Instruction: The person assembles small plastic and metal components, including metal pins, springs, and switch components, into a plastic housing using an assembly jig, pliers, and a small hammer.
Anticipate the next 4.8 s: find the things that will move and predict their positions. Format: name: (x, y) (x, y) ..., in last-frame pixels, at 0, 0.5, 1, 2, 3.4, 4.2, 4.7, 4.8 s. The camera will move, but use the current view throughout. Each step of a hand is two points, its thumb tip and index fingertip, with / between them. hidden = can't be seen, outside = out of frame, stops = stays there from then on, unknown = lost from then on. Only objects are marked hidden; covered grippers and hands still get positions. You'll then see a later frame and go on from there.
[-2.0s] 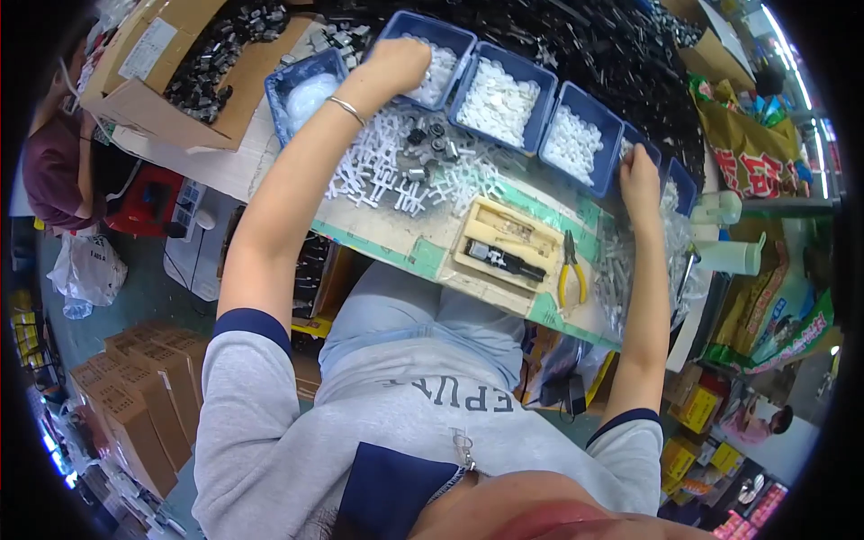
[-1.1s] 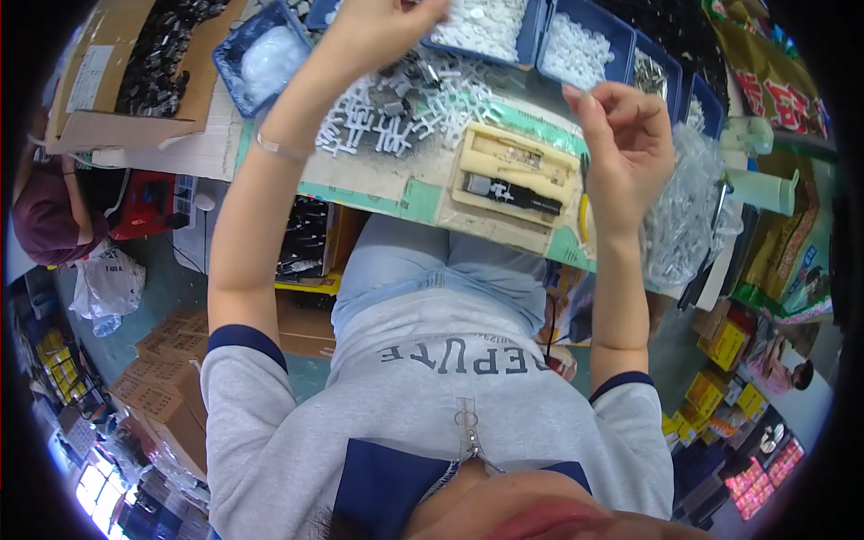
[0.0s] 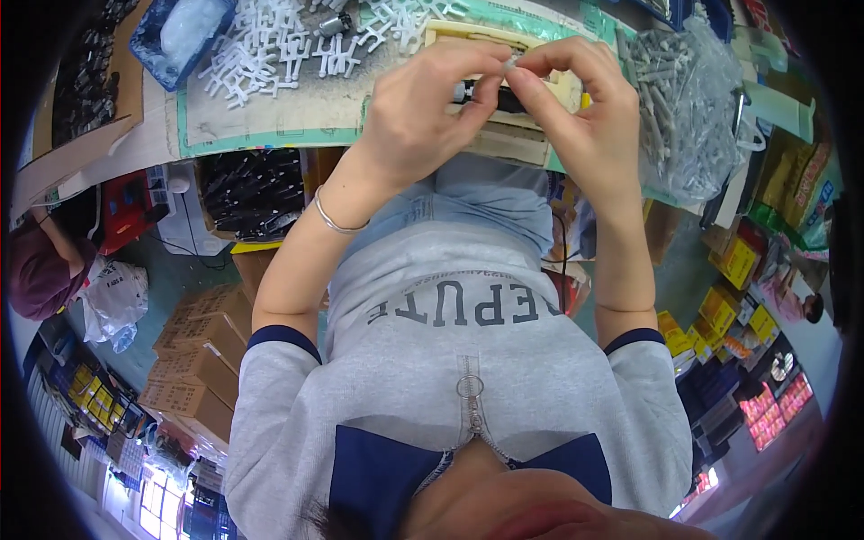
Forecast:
small white plastic gear: (510, 63) (496, 100) stops
thin metal pin: (516, 59) (502, 100) (503, 100) hidden hidden hidden hidden hidden
handful of gray tubes: hidden hidden hidden hidden (718, 96) (725, 122) (729, 66) (647, 26)
left hand: (495, 79)/(495, 60) (474, 127)/(488, 107) (475, 127)/(485, 107) (484, 139)/(502, 112) (439, 136)/(454, 111) (343, 65)/(332, 47) (341, 77)/(342, 57) (342, 74)/(343, 55)
right hand: (517, 81)/(531, 68) (517, 108)/(522, 100) (522, 110)/(526, 104) (529, 109)/(525, 94) (677, 89)/(696, 53) (719, 94)/(718, 85) (716, 49)/(717, 28) (609, 23)/(612, 9)

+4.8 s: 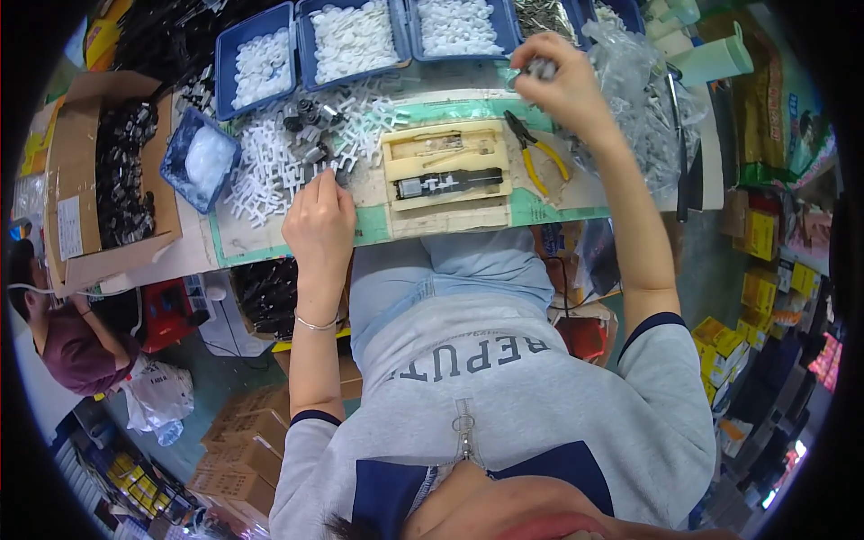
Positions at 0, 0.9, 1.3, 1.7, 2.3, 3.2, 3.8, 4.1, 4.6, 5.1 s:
handful of gray tubes: (540, 69) (474, 94) stops
white plastic cross-shaped plunger: hidden (327, 170) (292, 190) (251, 176) (208, 163) (230, 148) (218, 147) (312, 151) (346, 160) (212, 168)
gray plastic tube: hidden hidden hidden hidden hidden hidden hidden (518, 77) (529, 89) (544, 71)
left hand: (334, 190)/(330, 175) (314, 176)/(312, 163) (284, 206)/(279, 194) (205, 168)/(203, 159) (203, 172)/(202, 163) (214, 160)/(217, 152) (199, 168)/(195, 159) (289, 166)/(287, 153) (331, 163)/(330, 152) (206, 186)/(202, 178)
right hand: (520, 79)/(518, 65) (514, 56)/(519, 54) (542, 69)/(535, 67) (511, 82)/(507, 69) (518, 92)/(506, 79) (511, 90)/(508, 76) (523, 102)/(520, 87) (523, 92)/(524, 84) (527, 91)/(529, 77) (550, 66)/(548, 57)

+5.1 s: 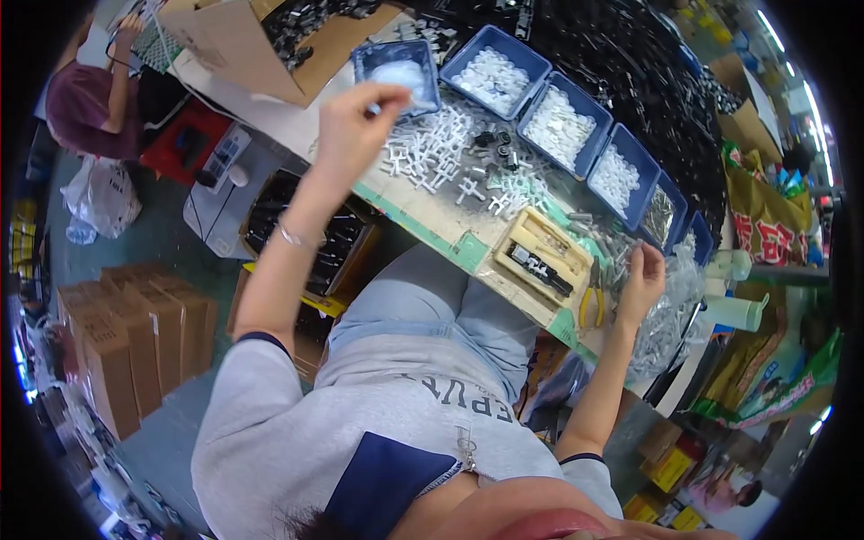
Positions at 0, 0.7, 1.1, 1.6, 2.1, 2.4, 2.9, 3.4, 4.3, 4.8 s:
black plastic housing cover: hidden hidden hidden hidden hidden hidden hidden hidden (614, 85) (558, 282)
white plastic cross-shaped plunger: (412, 99) (414, 83) (511, 178) (547, 224) (551, 273) (543, 268) stops
gray plastic tube: (635, 250) (615, 245) (570, 227) (573, 240) (573, 291) (564, 283) stops
left hand: (400, 104)/(405, 97) (403, 91)/(407, 87) (496, 172)/(502, 164) (529, 214)/(536, 208) (520, 279)/(533, 271) (517, 278)/(532, 268) (525, 283)/(539, 268) (518, 30)/(522, 22) (595, 92)/(597, 82) (541, 290)/(560, 276)
right hand: (639, 249)/(641, 242) (613, 258)/(624, 244) (564, 253)/(582, 226) (561, 261)/(573, 237) (564, 311)/(577, 299) (555, 301)/(565, 288) (564, 299)/(574, 287) (606, 300)/(615, 296) (619, 258)/(637, 245) (567, 294)/(567, 288)

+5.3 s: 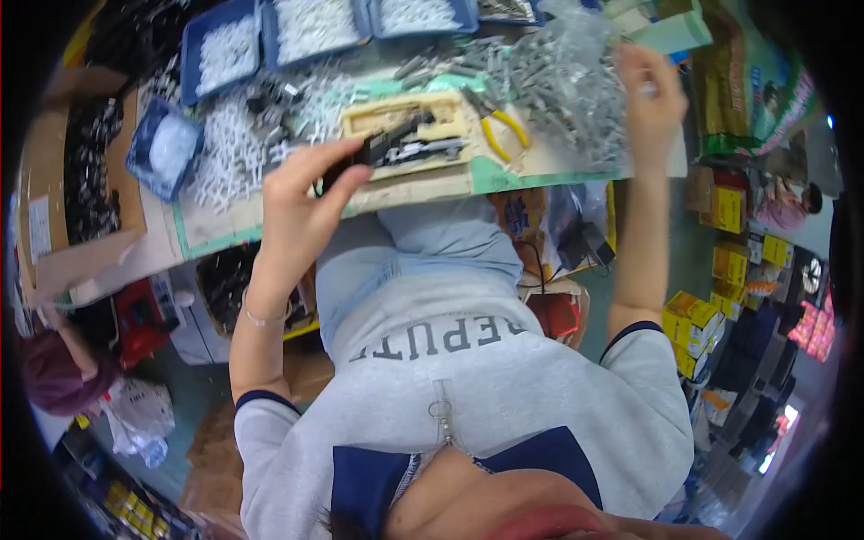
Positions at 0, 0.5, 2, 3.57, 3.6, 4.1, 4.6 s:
small hammer: (653, 78) (665, 67) (511, 128) (519, 35) (561, 31) (620, 68) (632, 93)
black plastic housing: (416, 151) (416, 151) (416, 151) (416, 151) (416, 151) (421, 147) (391, 147)
black plastic housing cover: (381, 143) (415, 151) (426, 147) (412, 149) (412, 149) (421, 143) (391, 142)
left hand: (362, 173)/(355, 144) (401, 171)/(401, 149) (404, 169)/(409, 144) (415, 206)/(420, 199) (413, 204)/(418, 198) (414, 163)/(407, 131) (390, 132)/(404, 112)
right hand: (610, 72)/(620, 53) (651, 47)/(664, 55) (494, 140)/(493, 134) (490, 64)/(494, 47) (536, 45)/(541, 26) (601, 90)/(603, 76) (489, 155)/(501, 151)

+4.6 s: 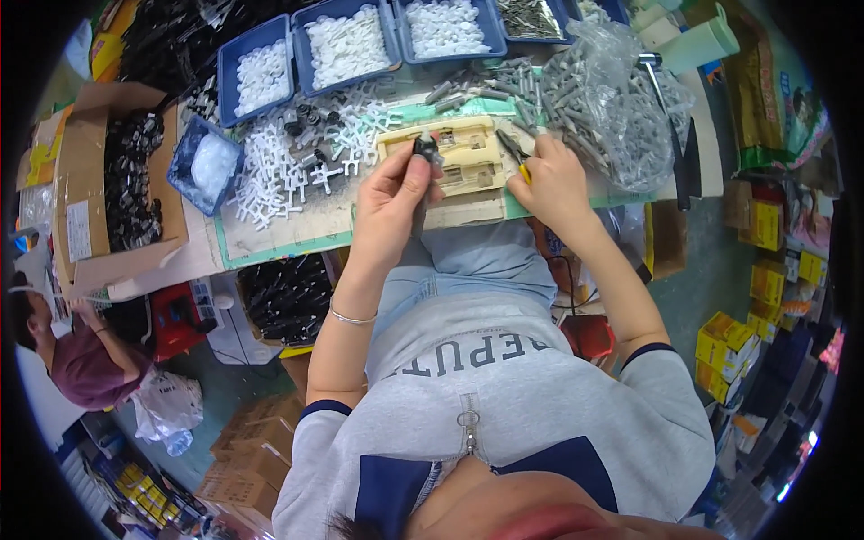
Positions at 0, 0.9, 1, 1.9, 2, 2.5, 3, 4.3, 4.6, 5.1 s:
yellow-handled pliers: (518, 157) (480, 191) (493, 215) (520, 128) (526, 137) stops
black plastic housing: (423, 175) (420, 194) (424, 218) hidden hidden hidden hidden hidden hidden hidden
black plastic housing cover: (424, 169) (417, 189) (422, 214) hidden hidden hidden hidden hidden hidden hidden
silver and black switch component: hidden hidden hidden hidden hidden (296, 130) (306, 126) (303, 182) (329, 192) (410, 183)
left hand: (422, 160)/(436, 139) (442, 190)/(438, 164) (444, 215)/(451, 191) (361, 363)/(355, 354) (354, 353)/(347, 345) (320, 161)/(314, 150) (309, 144)/(304, 128) (311, 191)/(302, 170) (335, 205)/(325, 187) (405, 199)/(404, 185)
right hand: (524, 178)/(535, 174) (486, 211)/(496, 201) (491, 229)/(503, 220) (522, 140)/(524, 117) (526, 142)/(525, 121) (577, 315)/(577, 302) (563, 342)/(566, 339) (461, 187)/(461, 180) (474, 201)/(452, 178) (460, 192)/(454, 181)

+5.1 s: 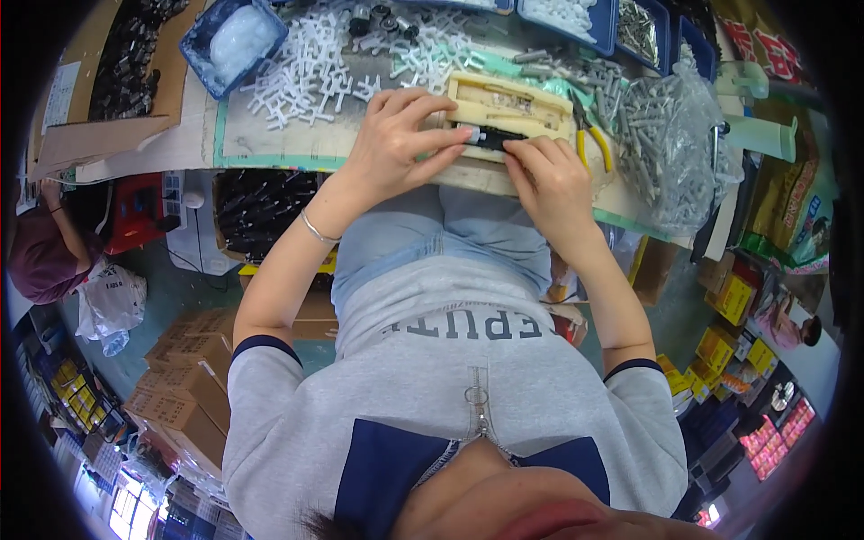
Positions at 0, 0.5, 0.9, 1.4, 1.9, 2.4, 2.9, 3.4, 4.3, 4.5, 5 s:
small white plastic gear: hidden hidden hidden hidden (585, 54) (561, 67) (514, 124) (503, 130) (488, 138) (486, 141) (480, 146)
thin metal pin: hidden hidden hidden (639, 38) (601, 66) (568, 70) (525, 121) (511, 128) (490, 137) hidden hidden
left hand: (454, 147)/(461, 133) (522, 24)/(517, 19) (571, 9)/(569, 4) (568, 3)/outside (573, 45)/(585, 39) (546, 66)/(541, 41) (498, 134)/(510, 131) (474, 148)/(488, 125) (480, 160)/(480, 148) (495, 162)/(482, 154) outside
right hand: (512, 162)/(511, 149) (636, 45)/(640, 34) (624, 21)/(627, 21) (641, 44)/(643, 52) (606, 77)/(601, 74) (577, 84)/(578, 79) (530, 127)/(527, 121) (519, 130)/(524, 123) (512, 139)/(526, 119) (625, 50)/(629, 45) (619, 37)/(621, 33)

